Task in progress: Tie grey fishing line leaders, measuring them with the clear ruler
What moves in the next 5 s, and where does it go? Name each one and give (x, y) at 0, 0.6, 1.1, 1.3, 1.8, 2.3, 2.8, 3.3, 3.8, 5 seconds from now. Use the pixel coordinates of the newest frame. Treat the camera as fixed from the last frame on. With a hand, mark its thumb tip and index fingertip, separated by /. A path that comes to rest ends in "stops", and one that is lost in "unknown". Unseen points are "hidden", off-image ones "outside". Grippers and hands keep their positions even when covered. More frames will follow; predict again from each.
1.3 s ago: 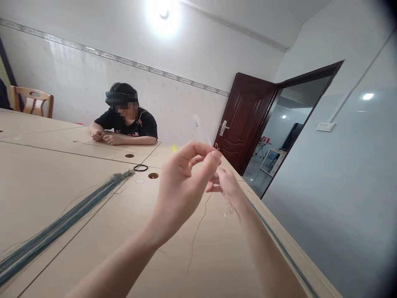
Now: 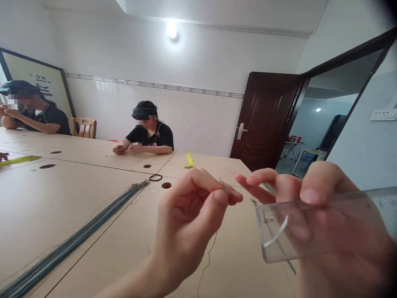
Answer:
clear plastic ruler: (329, 223) (332, 221) (331, 224) (330, 224) (330, 225) (328, 226) (327, 226) (327, 226) (329, 227) (228, 193)
grey fishing line leader with hook: (216, 235) (231, 256) (239, 248) (239, 248) (237, 248) (237, 247) (236, 246) (234, 250) (233, 251) (228, 236)
left hand: (226, 186)/(231, 204) (243, 204)/(251, 224) (244, 205)/(255, 218) (243, 208)/(254, 221) (245, 209)/(253, 220) (247, 212)/(254, 220) (245, 208)/(251, 221) (245, 208)/(251, 222) (247, 209)/(258, 223) (221, 187)/(235, 197)
right hand: (312, 206)/(307, 204) (307, 208)/(307, 210) (314, 209)/(317, 209) (311, 214)/(314, 215) (306, 209)/(312, 211) (311, 212)/(312, 212) (309, 215)/(317, 216) (310, 211)/(311, 211) (310, 211)/(314, 214) (223, 207)/(227, 212)

